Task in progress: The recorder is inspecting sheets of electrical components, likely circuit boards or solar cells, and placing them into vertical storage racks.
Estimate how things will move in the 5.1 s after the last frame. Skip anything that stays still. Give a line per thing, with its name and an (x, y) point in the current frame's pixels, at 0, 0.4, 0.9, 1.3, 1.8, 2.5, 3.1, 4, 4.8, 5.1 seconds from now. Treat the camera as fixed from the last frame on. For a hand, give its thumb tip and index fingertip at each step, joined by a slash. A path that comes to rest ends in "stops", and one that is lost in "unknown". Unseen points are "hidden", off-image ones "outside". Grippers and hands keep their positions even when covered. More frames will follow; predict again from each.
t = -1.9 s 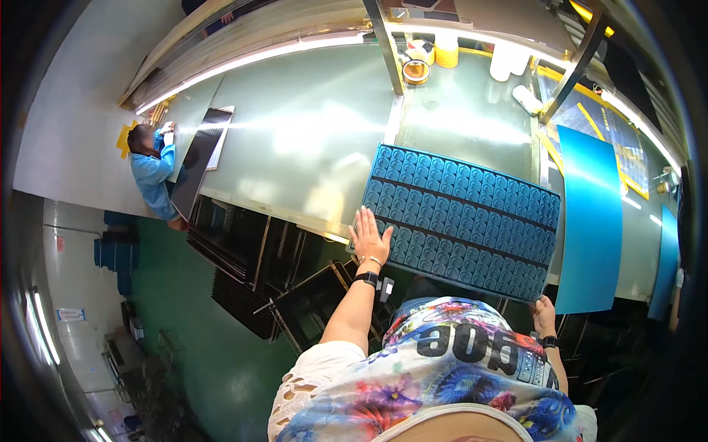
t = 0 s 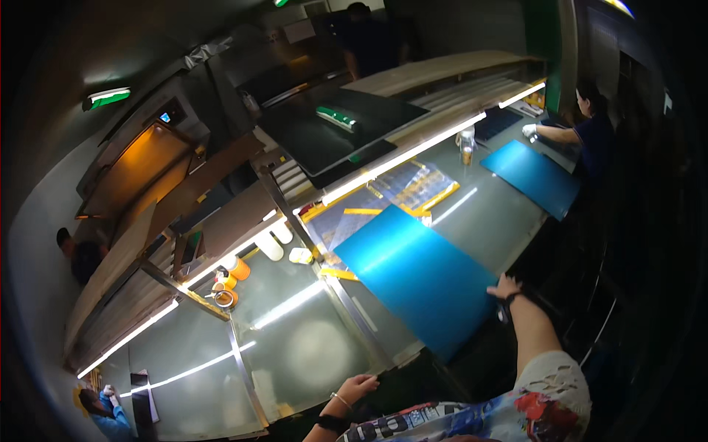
large plain blue board: (418, 276) (402, 297) (495, 294) (625, 389) hidden (602, 423) (605, 413) (593, 417) hidden hidden
left hand: (374, 376)/(376, 378) (350, 339)/(361, 350) (408, 327)/(417, 331) (547, 386)/(550, 380) (431, 376)/(426, 379) (411, 379)/(404, 377) (414, 381)/(409, 376) (401, 394)/(400, 387) (311, 380)/(286, 373) (331, 378)/(296, 364)
right hand: (483, 286)/(497, 273) (471, 335)/(473, 333) (484, 441)/(487, 430) unknown

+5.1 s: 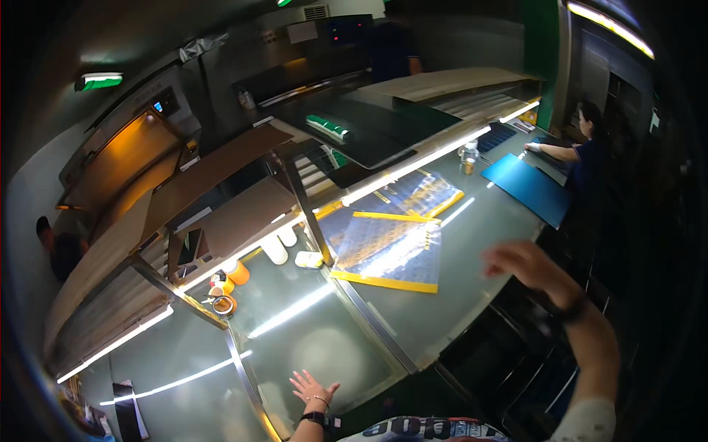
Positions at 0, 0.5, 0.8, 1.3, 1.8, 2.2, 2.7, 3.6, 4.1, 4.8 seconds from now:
small blue drilled board: (348, 170) (353, 166) (417, 195) (450, 280) (450, 280) (450, 280) (450, 280) (447, 285) (438, 301) (434, 303)
small blue drilled board: hidden hidden hidden hidden (597, 393) (612, 381) (611, 286) (328, 362) (320, 368) (322, 362)
film with black bar pattern: hidden hidden (419, 196) (450, 280) (450, 280) (450, 280) (450, 280) (447, 285) (438, 301) (434, 303)
right hand: (500, 259)/(493, 261) (382, 166)/(381, 174) (450, 224)/(446, 224) (489, 321)/(486, 332) (594, 404)/(599, 402) (614, 398)/(614, 400) (603, 354)/(607, 345) (434, 345)/(440, 321) (443, 359)/(438, 346) (503, 307)/(508, 294)

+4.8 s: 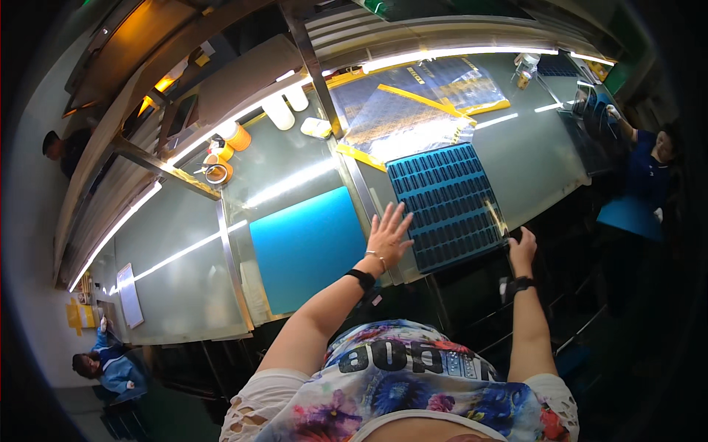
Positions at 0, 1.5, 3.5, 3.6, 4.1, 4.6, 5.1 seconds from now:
film with black bar pattern: (446, 207) (450, 206) (315, 250) (315, 251) (314, 251) (319, 254) (321, 254)
left hand: (413, 240)/(411, 212) (399, 248)/(410, 230) (271, 261)/(273, 259) (268, 259)/(270, 257) (265, 259)/(266, 257) (261, 238)/(261, 243) (270, 231)/(262, 220)
right hand: (514, 242)/(523, 230) (418, 269)/(423, 263) (395, 282)/(398, 281) (394, 283)/(397, 282) (391, 284)/(397, 284) (395, 284)/(401, 284) (400, 285)/(406, 284)

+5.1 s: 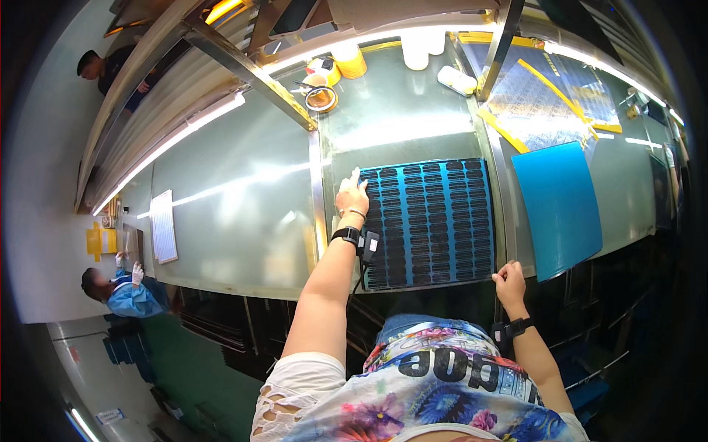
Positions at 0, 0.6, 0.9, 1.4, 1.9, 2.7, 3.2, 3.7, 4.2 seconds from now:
small blue drilled board: (559, 208) (559, 208) (559, 208) (559, 208) (559, 208) (559, 208) (552, 206) (575, 229) (596, 241)
small blue drilled board: (427, 224) (427, 229) (427, 229) (427, 229) (427, 229) (417, 257) (431, 227) (414, 215) (414, 215)
film with black bar pattern: (427, 224) (427, 229) (427, 229) (427, 229) (427, 229) (417, 258) hidden hidden hidden
right hand: (496, 276)/(503, 278) (490, 251)/(493, 226) (481, 182)/(485, 161) (485, 216)/(491, 189) (494, 304)/(497, 271) (523, 254)/(513, 251) (571, 249)/(580, 257) (557, 254)/(557, 248) (573, 262)/(577, 246)

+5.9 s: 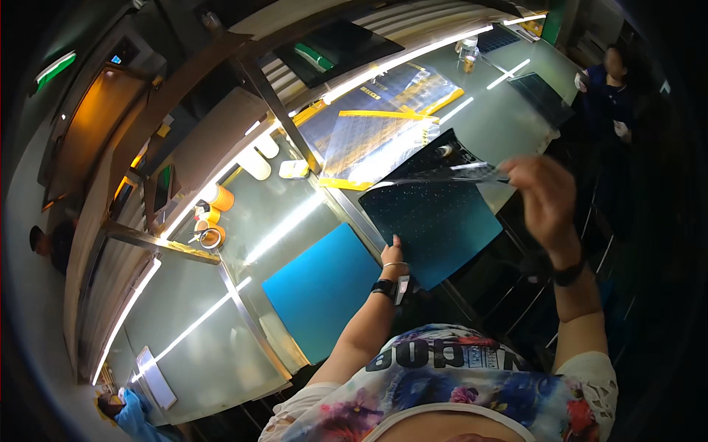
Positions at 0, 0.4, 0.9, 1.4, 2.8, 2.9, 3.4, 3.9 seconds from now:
small blue drilled board: (321, 290) (321, 290) (321, 290) (321, 290) (321, 290) (321, 290) (341, 293) (347, 291)
film with black oval pattern: (437, 171) (490, 122) (406, 255) (336, 288) (335, 291) (336, 291) (339, 293) (344, 291)
left hand: (396, 233)/(395, 241) (397, 236)/(401, 241) (342, 252)/(348, 247) (278, 293)/(280, 293) (277, 297)/(278, 296) (279, 297)/(281, 297) (278, 293)/(280, 296) (284, 285)/(277, 270)
right hand: (520, 172)/(521, 176) (545, 116)/(542, 108) (489, 251)/(488, 228) (413, 299)/(414, 297) (417, 303)/(421, 303) (417, 304)/(422, 303) (417, 302)/(423, 301) (422, 301)/(427, 300)

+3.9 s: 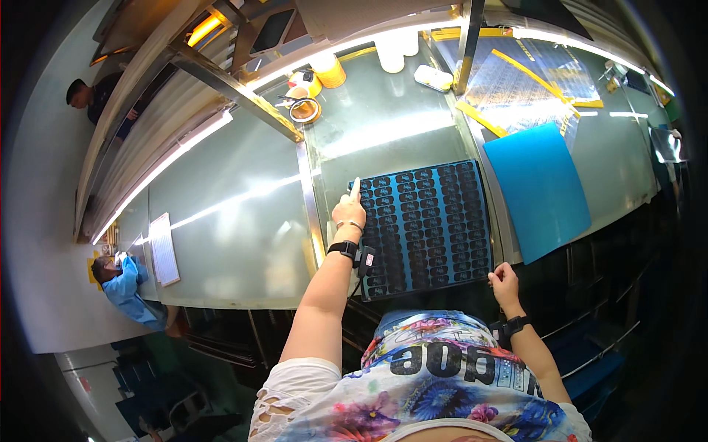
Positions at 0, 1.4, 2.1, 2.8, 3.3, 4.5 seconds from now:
small blue drilled board: (539, 190) (539, 190) (539, 190) (539, 190) (539, 190) (603, 222)
small blue drilled board: (424, 230) (422, 228) (414, 239) outside outside hidden
film with black oval pattern: (424, 230) (422, 228) (414, 239) outside outside hidden
left hand: (358, 197)/(357, 178) (369, 197)/(347, 182) (374, 309)/(379, 315) (432, 20)/(451, 46) (457, 220)/(454, 219) (501, 209)/(501, 213)
right hand: (491, 274)/(497, 275) (497, 287)/(495, 267) (484, 259)/(479, 258) (630, 132)/(617, 108) outside (594, 296)/(595, 288)

